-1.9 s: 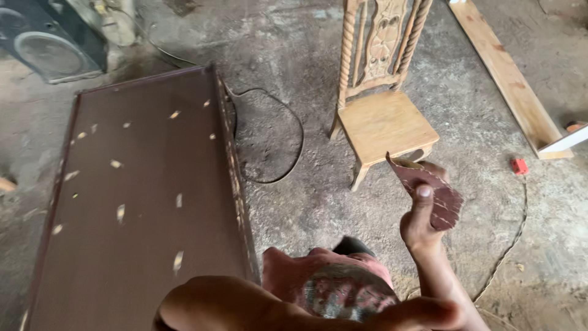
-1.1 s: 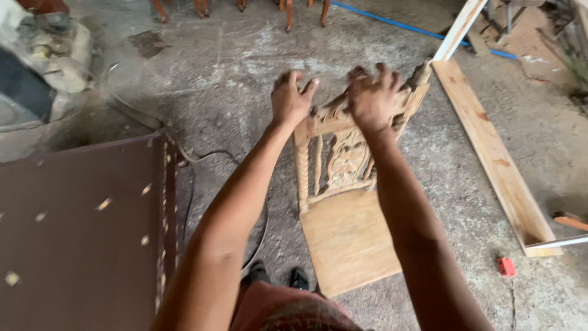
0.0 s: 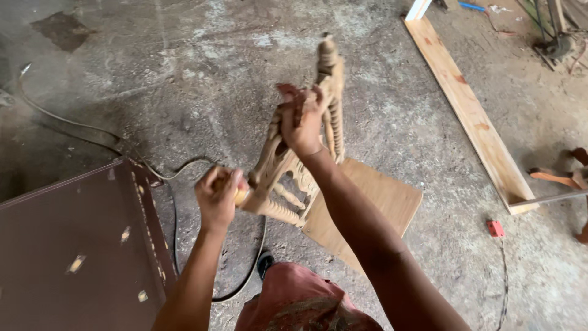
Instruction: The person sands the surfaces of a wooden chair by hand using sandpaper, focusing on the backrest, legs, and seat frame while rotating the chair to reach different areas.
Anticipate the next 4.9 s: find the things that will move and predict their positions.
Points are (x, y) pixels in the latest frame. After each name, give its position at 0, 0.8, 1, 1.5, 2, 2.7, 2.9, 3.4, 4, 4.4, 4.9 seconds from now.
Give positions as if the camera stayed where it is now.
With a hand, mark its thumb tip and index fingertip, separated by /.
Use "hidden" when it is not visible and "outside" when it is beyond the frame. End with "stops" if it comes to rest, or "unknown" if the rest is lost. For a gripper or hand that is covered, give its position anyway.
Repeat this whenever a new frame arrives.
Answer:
carved unfinished wooden chair: (317, 184) (304, 170) (296, 129) (294, 117) (314, 108) (312, 119) (311, 115) stops
reddish-brown sandpaper piece: (296, 99) (406, 171) (404, 153) (365, 60) (412, 4) (360, 75) (360, 62) (357, 49) (365, 53) (365, 52) (375, 87)
left hand: (237, 170)/(237, 180) (382, 213)/(365, 211) (383, 126)/(379, 128) (282, 35)/(272, 63) (302, 61)/(295, 38) (302, 67)/(298, 48) (315, 64)/(307, 46) (320, 48)/(304, 43) (320, 54)/(303, 46) stops
right hand: (293, 98)/(282, 89) (416, 170)/(402, 157) (404, 150)/(398, 131) (360, 54)/(346, 49) outside (355, 64)/(358, 57) (353, 61)/(358, 59) (353, 42)/(355, 44) (359, 59)/(369, 52) (356, 58)/(368, 51) (365, 80)/(365, 98)

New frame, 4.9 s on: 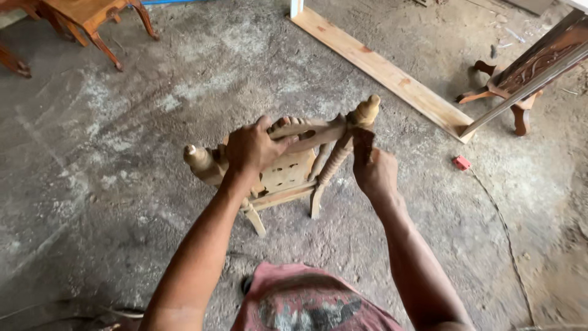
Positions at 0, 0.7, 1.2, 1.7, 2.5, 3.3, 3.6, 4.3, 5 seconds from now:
carved unfinished wooden chair: (285, 168) (281, 169) (284, 183) (275, 180) (264, 182) (269, 181) (266, 179) (281, 176) (284, 165)
reddish-brown sandpaper piece: (363, 144) (339, 139) (311, 126) (307, 152) (258, 160) (247, 167) (251, 206) (202, 148) (219, 152)
left hand: (293, 139)/(267, 132) (294, 130)/(267, 119) (242, 132)/(231, 151) (230, 114)/(226, 137) (221, 113)/(222, 139) (222, 108)/(226, 114) (219, 132)/(223, 130) (210, 153)/(210, 140) (232, 154)/(227, 126)
right hand: (352, 143)/(355, 156) (333, 143)/(330, 135) (306, 123)/(301, 112) (301, 150)/(298, 134) (257, 158)/(241, 144) (237, 168)/(237, 162) (244, 209)/(238, 205) (260, 129)/(259, 99) (256, 119)/(286, 131)

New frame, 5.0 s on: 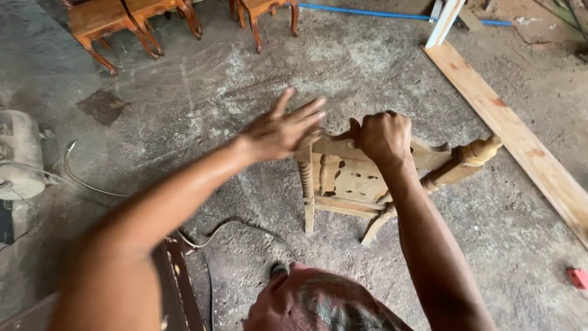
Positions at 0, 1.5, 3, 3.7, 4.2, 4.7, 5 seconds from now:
reddish-brown sandpaper piece: (308, 136) (292, 127) (307, 117) (279, 118) (303, 127) (294, 130) (302, 131)
left hand: (318, 142)/(324, 116) (285, 131)/(303, 123) (310, 114)/(307, 117) (285, 122)/(297, 122) (284, 141)/(312, 118) (297, 118)/(303, 109) (287, 140)/(294, 130)

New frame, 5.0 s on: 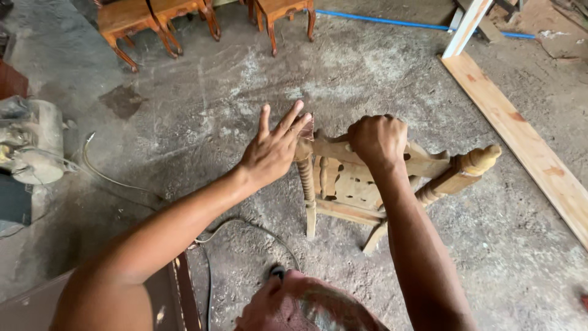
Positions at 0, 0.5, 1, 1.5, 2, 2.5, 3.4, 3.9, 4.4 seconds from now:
reddish-brown sandpaper piece: (304, 132) (316, 122) (310, 140) (319, 134) (306, 142) (287, 134) (301, 111) (291, 118) (296, 113)
left hand: (289, 141)/(297, 132) (298, 131)/(293, 132) (292, 134)/(295, 125) (299, 118)/(316, 106) (308, 140)/(322, 120) (286, 137)/(297, 125) (296, 116)/(306, 114) (287, 124)/(296, 118) (293, 116)/(310, 121)
right hand: (360, 123)/(367, 143) (362, 128)/(367, 147) (366, 128)/(371, 145) (365, 127)/(374, 150) (366, 129)/(376, 148) (371, 124)/(376, 145) (368, 123)/(375, 146) (369, 121)/(377, 139) (372, 126)/(376, 147)

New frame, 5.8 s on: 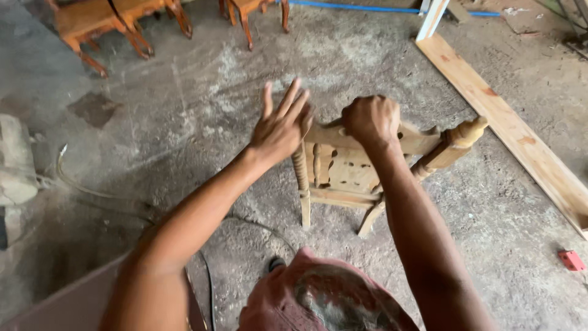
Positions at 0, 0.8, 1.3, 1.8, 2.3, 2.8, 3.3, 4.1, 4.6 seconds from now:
reddish-brown sandpaper piece: (304, 121) (345, 216) (362, 235) (345, 238) (358, 264) hidden hidden (385, 160) (393, 165)
left hand: (301, 111)/(306, 109) (339, 221)/(342, 205) (358, 223)/(367, 216) (340, 229)/(339, 236) (296, 217)/(297, 205) unknown
right hand: (353, 112)/(363, 129) (343, 227)/(349, 213) (369, 240)/(372, 225) (347, 251)/(354, 210) (343, 248)/(356, 223) (378, 251)/(398, 244) (389, 240)/(403, 237) (379, 153)/(379, 154) (388, 164)/(385, 159)

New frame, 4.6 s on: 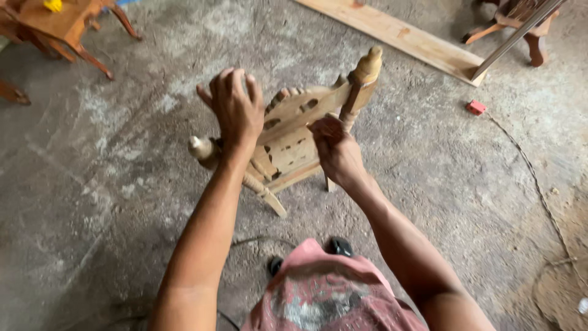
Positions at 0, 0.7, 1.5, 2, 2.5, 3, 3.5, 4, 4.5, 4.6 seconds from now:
reddish-brown sandpaper piece: (326, 129) (344, 89) (291, 77) (333, 101) (354, 92) (384, 114) (357, 97) (377, 105) (362, 84) (346, 87)
left hand: (252, 82)/(243, 79) (260, 85)/(254, 90) (265, 91)/(259, 90) (289, 106)/(271, 102) (294, 113)/(272, 113) (289, 116)/(268, 122) (289, 118)/(269, 114) (287, 115)/(264, 119) (286, 113)/(260, 115) (284, 111)/(259, 114)
right hand: (321, 131)/(316, 127) (326, 93)/(317, 92) (285, 90)/(275, 78) (324, 92)/(320, 78) (353, 90)/(351, 75) (371, 110)/(365, 92) (360, 98)/(350, 79) (367, 106)/(352, 88) (352, 80)/(356, 53) (346, 87)/(347, 64)

